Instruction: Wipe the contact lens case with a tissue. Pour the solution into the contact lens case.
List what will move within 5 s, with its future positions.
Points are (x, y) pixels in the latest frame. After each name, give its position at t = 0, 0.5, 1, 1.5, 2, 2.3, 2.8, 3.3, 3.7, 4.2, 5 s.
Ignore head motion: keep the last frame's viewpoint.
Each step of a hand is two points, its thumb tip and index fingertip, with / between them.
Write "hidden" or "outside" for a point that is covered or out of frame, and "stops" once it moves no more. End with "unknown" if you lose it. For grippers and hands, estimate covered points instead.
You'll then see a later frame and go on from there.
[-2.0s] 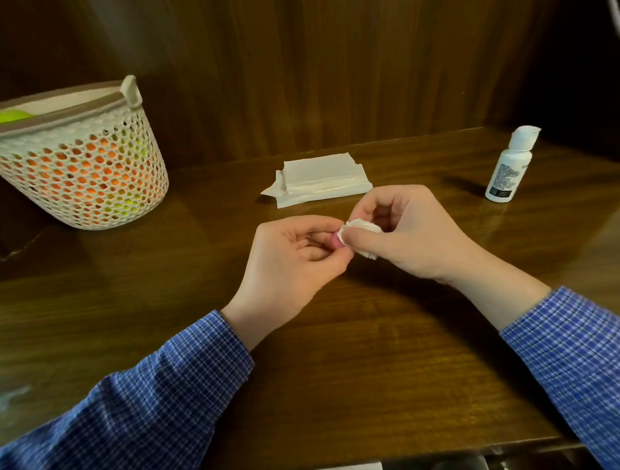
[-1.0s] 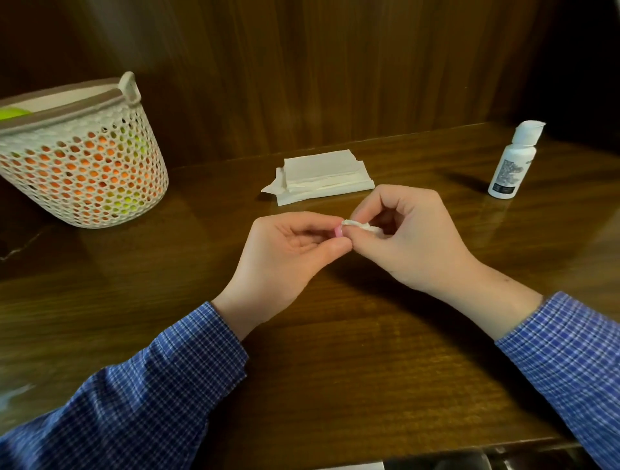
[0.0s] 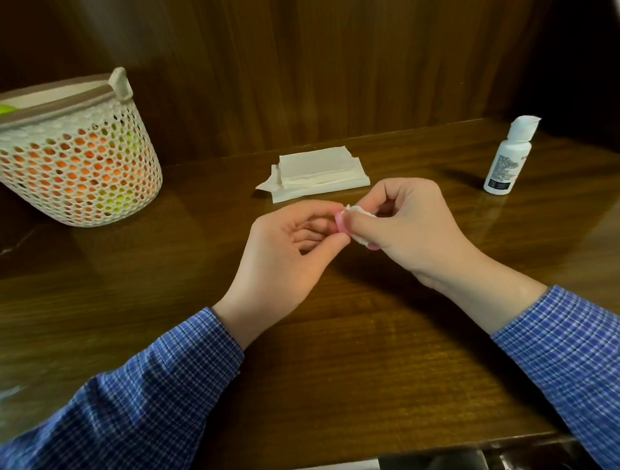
pink lens case cap: (340, 222) (336, 237) (335, 226) (339, 225) (341, 234) (339, 242) (355, 237) hidden hidden hidden (354, 237)
small crumpled white tissue: (359, 219) (358, 222) (359, 236) (364, 233) (390, 186) (384, 203) (392, 168) (388, 173) stops
white flip-top solution bottle: (510, 158) (510, 158) (510, 158) (510, 158) (510, 158) (510, 158) (510, 158) (510, 158) (510, 158) (504, 157) (300, 349)
left hand: (343, 240)/(345, 205) (333, 227)/(351, 242) (336, 239)/(340, 210) (340, 238)/(344, 207) (346, 243)/(346, 224) (342, 240)/(345, 233) (359, 237)/(353, 232) (395, 218)/(386, 194) (445, 212)/(435, 196) (428, 194)/(422, 179) (289, 284)/(315, 260)
right hand: (335, 213)/(348, 217) (337, 221)/(339, 219) (333, 230)/(341, 231) (336, 228)/(351, 226) (382, 173)/(391, 175) (375, 187)/(387, 183) (401, 154)/(399, 152) (424, 188)/(423, 190) (510, 169)/(549, 148) (482, 172)/(508, 152) (256, 375)/(273, 320)

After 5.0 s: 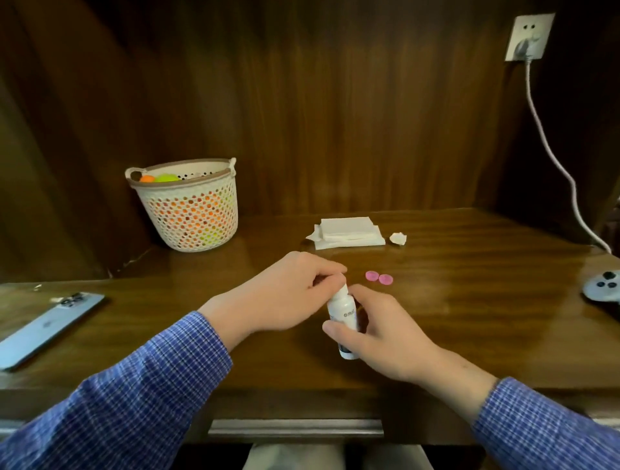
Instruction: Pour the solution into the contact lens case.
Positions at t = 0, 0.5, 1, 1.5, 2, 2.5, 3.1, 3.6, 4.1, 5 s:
white flip-top solution bottle: (343, 314) (330, 274) (326, 270) (347, 244) (339, 256) (340, 253) (341, 256) (336, 264) stops
left hand: (343, 275)/(353, 270) (324, 238)/(328, 255) (311, 232)/(326, 247) (318, 235)/(328, 240) (348, 266)/(329, 241) (346, 255)/(334, 239) (319, 296)/(319, 262) (316, 291)/(307, 258) (318, 299)/(311, 266) (323, 304)/(318, 266)
right hand: (320, 322)/(327, 302) (312, 281)/(325, 271) (309, 280)/(319, 268) (353, 234)/(334, 245) (350, 244)/(320, 258) (344, 244)/(319, 252) (338, 245)/(328, 257) (332, 245)/(329, 259) (325, 248)/(327, 264) (323, 253)/(325, 260)

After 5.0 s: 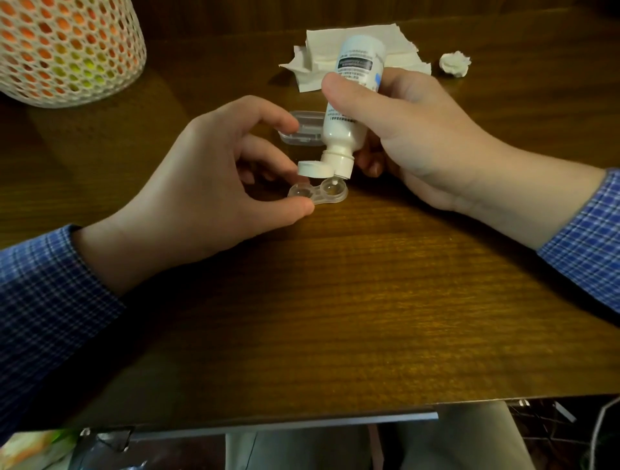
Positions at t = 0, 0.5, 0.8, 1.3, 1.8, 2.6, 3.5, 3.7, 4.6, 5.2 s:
white flip-top solution bottle: (351, 105) (364, 105) (364, 105) (365, 104) stops
left hand: (329, 206)/(310, 117) (325, 204)/(305, 121) (322, 202)/(304, 120) (325, 204)/(305, 122) (321, 202)/(300, 123) (322, 204)/(302, 121) (320, 197)/(299, 123) stops
right hand: (322, 82)/(325, 103) (321, 80)/(327, 94) (319, 80)/(326, 93) (319, 74)/(328, 99) (320, 71)/(327, 95) (324, 66)/(332, 93) (326, 53)/(339, 88) (327, 55)/(340, 88) (328, 61)/(338, 92) (325, 63)/(340, 95)

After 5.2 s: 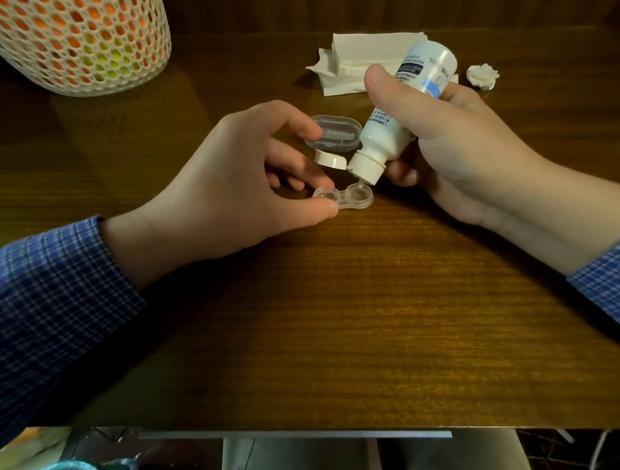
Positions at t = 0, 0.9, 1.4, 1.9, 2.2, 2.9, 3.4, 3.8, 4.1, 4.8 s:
white flip-top solution bottle: (401, 110) (400, 113) (404, 109) (402, 111) (402, 112) (404, 108) (402, 110) (401, 111) (410, 101) (431, 96)
clear two-well contact lens case: (343, 198) (343, 197) (344, 196) (344, 194) (344, 195) (341, 197) (342, 197) (341, 197) (343, 197) (358, 209)
right hand: (362, 71)/(373, 104) (363, 74)/(367, 100) (367, 64)/(377, 102) (366, 66)/(376, 102) (367, 67)/(377, 105) (369, 64)/(378, 102) (365, 72)/(375, 103) (365, 69)/(373, 103) (383, 50)/(381, 102) (431, 34)/(396, 71)

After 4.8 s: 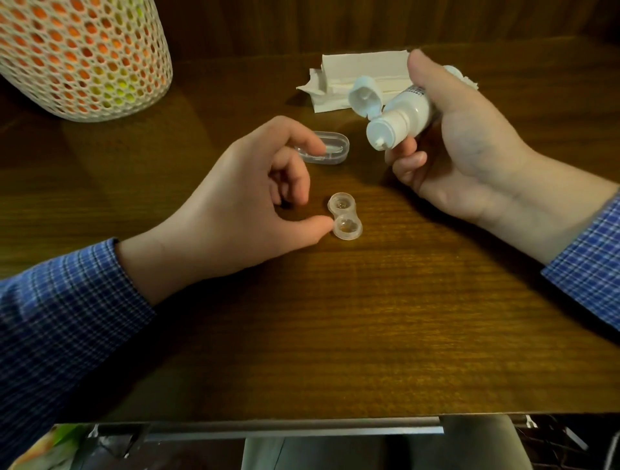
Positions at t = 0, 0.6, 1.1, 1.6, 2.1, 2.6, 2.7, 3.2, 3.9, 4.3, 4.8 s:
white flip-top solution bottle: (409, 111) (400, 128) (394, 133) (394, 132) (393, 131) (391, 131) (392, 131) (391, 131) (392, 132) (391, 131) (395, 127)
left hand: (335, 223)/(326, 150) (363, 217)/(347, 140) (350, 222)/(341, 144) (349, 220)/(336, 145) stops
right hand: (404, 57)/(375, 90) (363, 89)/(371, 118) (356, 96)/(363, 117) (355, 94)/(361, 111) (354, 93)/(361, 114) (355, 94)/(359, 110) (355, 94)/(361, 111) (355, 96)/(360, 112) (356, 93)/(362, 113) (356, 95)/(361, 114) (361, 88)/(365, 111)

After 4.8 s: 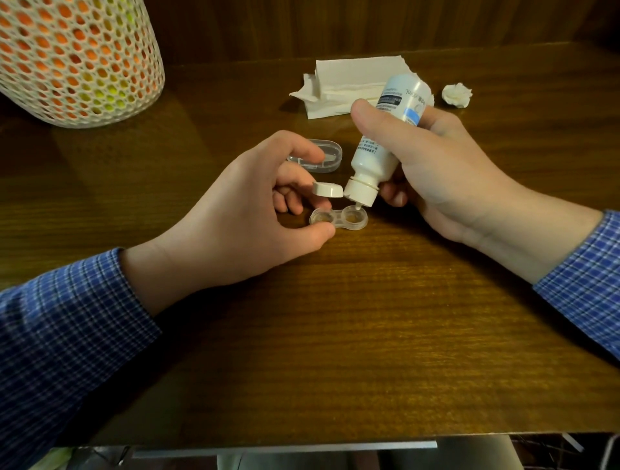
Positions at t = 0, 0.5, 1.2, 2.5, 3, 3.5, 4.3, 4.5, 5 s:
right hand: (351, 99)/(357, 121) (350, 102)/(355, 124) (349, 102)/(354, 123) (352, 100)/(359, 124) (353, 97)/(358, 119) (361, 89)/(368, 125) (351, 102)/(359, 124) stops

